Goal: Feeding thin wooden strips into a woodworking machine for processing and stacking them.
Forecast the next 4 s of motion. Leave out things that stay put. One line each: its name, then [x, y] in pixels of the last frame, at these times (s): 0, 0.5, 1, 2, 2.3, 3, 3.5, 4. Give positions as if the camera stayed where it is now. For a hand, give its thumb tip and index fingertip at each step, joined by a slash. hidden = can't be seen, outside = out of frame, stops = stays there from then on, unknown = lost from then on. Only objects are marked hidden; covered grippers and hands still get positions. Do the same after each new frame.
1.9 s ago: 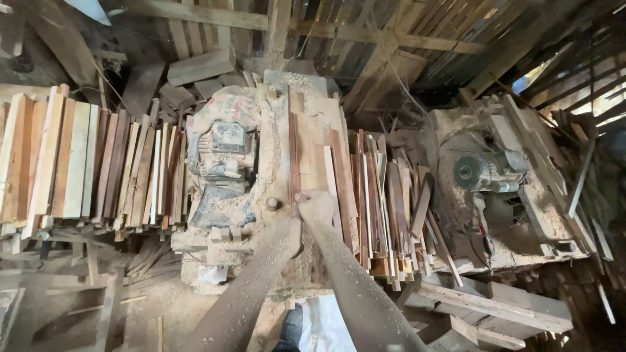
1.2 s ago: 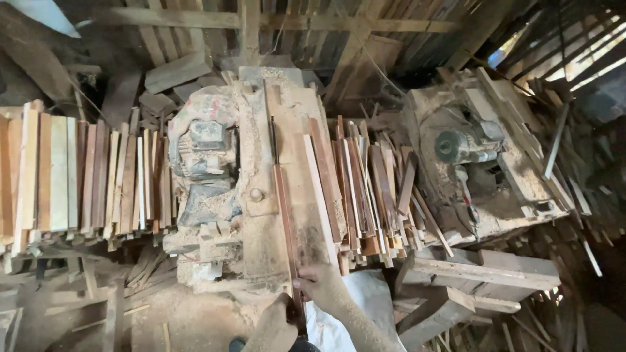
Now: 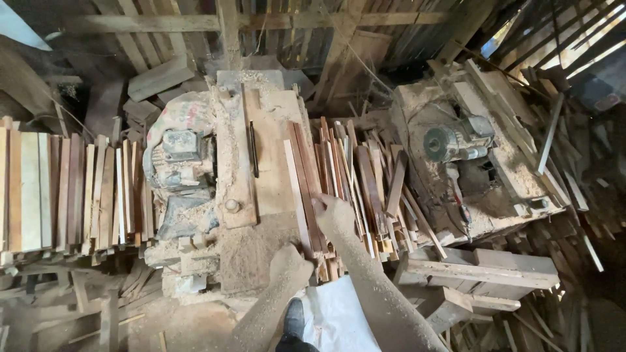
reddish-brown wooden strip: [306, 191] [290, 189] stops
pale wooden strip: [296, 196] [275, 225] [255, 244] [249, 193] [250, 178] [253, 271] [269, 204] [256, 244]
left hand: [307, 259]/[303, 259] [292, 298]/[285, 299] [284, 343]/[267, 305] [256, 276]/[261, 236] [258, 252]/[258, 220] [275, 341]/outside [264, 286]/[269, 270] [288, 342]/[263, 287]
right hand: [314, 200]/[315, 196] [276, 225]/[277, 214] [262, 235]/[260, 231] [258, 228]/[255, 241] [255, 212]/[256, 208] [281, 285]/[269, 273] [269, 206]/[267, 205] [259, 229]/[261, 225]

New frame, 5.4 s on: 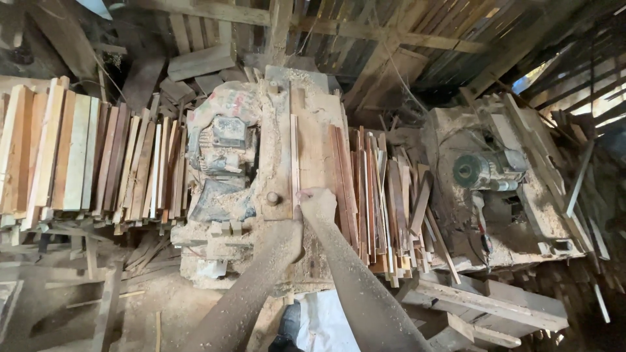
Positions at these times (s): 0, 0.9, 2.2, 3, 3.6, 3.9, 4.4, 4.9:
pale wooden strip: [295, 173] [338, 214] [346, 190] stops
light brown wooden strip: [348, 186] [348, 186] [319, 213] [296, 233] [295, 209] [294, 195] [294, 170] [296, 225]
left hand: [294, 238]/[296, 207] [334, 289]/[331, 290] [329, 273]/[328, 275] [293, 347]/[297, 290] [287, 307]/[297, 260] [289, 287]/[296, 253] [295, 244]/[296, 235] [296, 302]/[287, 288]
right hand: [299, 195]/[299, 192] [354, 236]/[354, 247] [328, 209]/[333, 204] [297, 223]/[295, 223] [297, 232]/[304, 245] [296, 230]/[297, 238] [294, 194]/[298, 189] [303, 256]/[312, 265]

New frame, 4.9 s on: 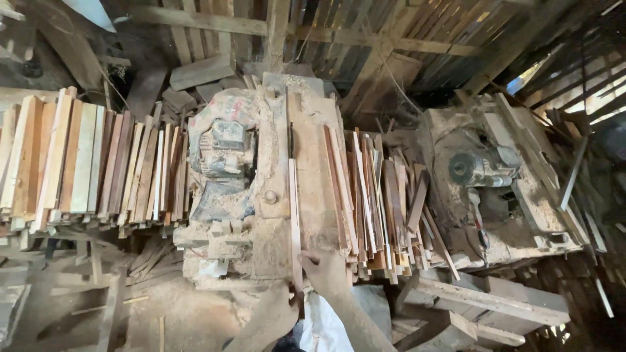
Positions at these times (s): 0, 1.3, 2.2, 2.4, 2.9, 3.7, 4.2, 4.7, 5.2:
reddish-brown wooden strip: [335, 184] [335, 184] [335, 184] [335, 184] [335, 184] [335, 184] [326, 183] [146, 162] [47, 160]
pale wooden strip: [343, 189] [343, 189] [343, 189] [343, 189] [343, 189] [343, 189] [333, 184] [153, 164] [54, 159]
light brown wooden strip: [295, 223] [296, 234] [293, 186] [293, 177] [294, 191] [339, 197] [327, 180] [131, 162] [30, 158]
thin orange wood offcut: hidden hidden hidden hidden hidden [344, 195] [378, 189] stops
left hand: [296, 297]/[288, 284] [303, 340]/[296, 280] [294, 266]/[294, 243] [291, 243]/[295, 209] [299, 270]/[298, 265] [334, 242]/[335, 242] [335, 239]/[328, 237] [159, 221]/[161, 216] [62, 212]/[50, 194]
right hand: [303, 253]/[311, 261] [295, 224]/[298, 218] [295, 216]/[293, 217] [294, 204]/[294, 202] [298, 230]/[295, 240] [353, 217]/[361, 212] [326, 233]/[326, 235] [153, 222]/[156, 221] [55, 203]/[66, 205]

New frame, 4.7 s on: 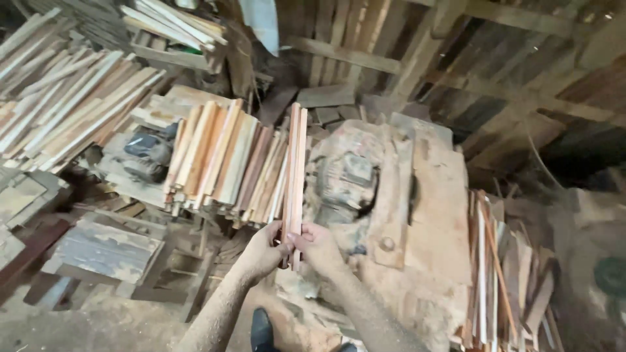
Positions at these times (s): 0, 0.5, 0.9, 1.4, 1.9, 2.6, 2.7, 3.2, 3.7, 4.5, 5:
reddish-brown wooden strip: [295, 181] [213, 153] [210, 154] [210, 154] [210, 154] [210, 154] [210, 154] [210, 154] [210, 154] hidden hidden
pale wooden strip: [301, 184] [217, 154] [213, 157] [213, 157] [213, 157] [213, 157] [213, 157] [213, 157] [213, 157] hidden hidden
light brown wooden strip: [291, 181] [205, 150] [205, 152] [205, 152] [205, 152] [205, 152] [205, 152] [205, 152] [205, 152] hidden hidden
round clamp knob: [387, 244] [387, 244] [387, 244] [383, 242] [379, 240] [381, 240] [375, 235] [375, 240] [375, 242] [385, 240] [386, 240]
left hand: [295, 237]/[295, 231] [211, 198]/[205, 179] [219, 199]/[216, 179] [372, 244]/[374, 225] [379, 244]/[376, 247] [383, 242]/[378, 244] [378, 247]/[373, 243] [362, 260]/[363, 250] [366, 263]/[362, 252] [386, 247]/[386, 249] [400, 247]/[400, 244]
right hand: [289, 236]/[289, 234] [210, 189]/[214, 192] [223, 198]/[230, 189] [383, 230]/[387, 221] [395, 244]/[393, 238] [394, 243]/[393, 237] [395, 242]/[395, 236] [396, 241]/[399, 235] [393, 242]/[397, 235] [396, 245]/[395, 239] [401, 246]/[397, 240]

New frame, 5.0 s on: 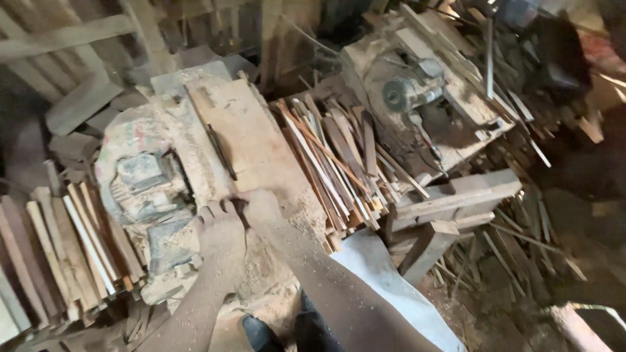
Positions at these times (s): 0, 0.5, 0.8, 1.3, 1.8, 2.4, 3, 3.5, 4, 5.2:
dark brown wooden slat: [370, 144] [370, 144] [372, 143] [363, 149] [304, 187] [271, 224] [266, 208] [251, 180] [242, 162] [275, 228]
left hand: [228, 212]/[228, 208] [346, 203]/[339, 184] [378, 182]/[369, 170] [375, 158]/[360, 164] [324, 206]/[320, 205] [294, 266]/[276, 262] [281, 285]/[275, 243] [282, 246]/[266, 218] [260, 215]/[258, 212] [305, 281]/[289, 252]
right hand: [241, 203]/[236, 200] [343, 180]/[340, 175] [375, 165]/[380, 159] [382, 171]/[378, 170] [310, 177]/[310, 175] [265, 213]/[269, 215] [255, 198]/[259, 195] [255, 208]/[260, 200] [249, 178]/[253, 172] [271, 225]/[276, 215]

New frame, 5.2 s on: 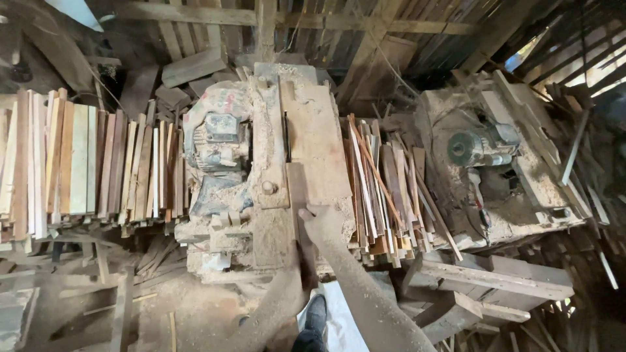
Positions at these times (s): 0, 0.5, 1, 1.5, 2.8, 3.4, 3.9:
dark brown wooden slat: [300, 220] [298, 206] [296, 173] [293, 154] [344, 204] [324, 190] [160, 179]
left hand: [311, 275]/[307, 242] [284, 274]/[298, 233] [298, 239]/[293, 203] [295, 207]/[291, 181] [328, 230]/[323, 222] [327, 229]/[326, 224] [170, 230]/[165, 219]
right hand: [301, 211]/[307, 205] [297, 196]/[306, 192] [296, 198]/[301, 194] [295, 175]/[300, 172] [350, 204]/[335, 211] [322, 215]/[316, 212] [161, 205]/[174, 195]

